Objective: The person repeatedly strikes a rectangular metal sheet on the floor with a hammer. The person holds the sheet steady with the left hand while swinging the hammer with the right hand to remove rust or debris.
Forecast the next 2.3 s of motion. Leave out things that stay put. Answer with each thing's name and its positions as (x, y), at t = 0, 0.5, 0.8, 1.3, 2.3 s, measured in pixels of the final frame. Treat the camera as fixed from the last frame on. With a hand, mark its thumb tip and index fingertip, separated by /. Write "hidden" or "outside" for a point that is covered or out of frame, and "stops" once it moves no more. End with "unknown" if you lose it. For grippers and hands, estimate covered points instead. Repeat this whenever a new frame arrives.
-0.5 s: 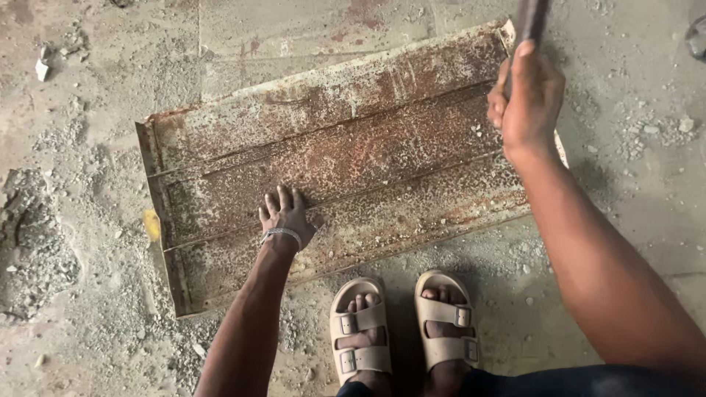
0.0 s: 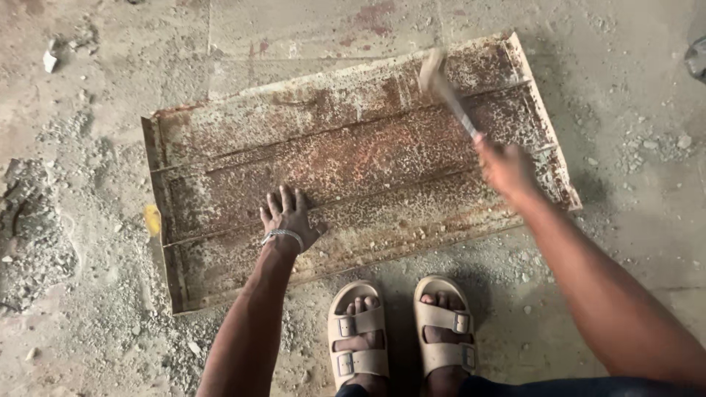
hammer: (455, 105) (487, 87) (482, 94) (493, 111) (597, 48)
right hand: (479, 134)/(484, 162) (479, 126)/(476, 153) (498, 134)/(506, 158) (497, 141)/(501, 168) (596, 84)/(590, 112)

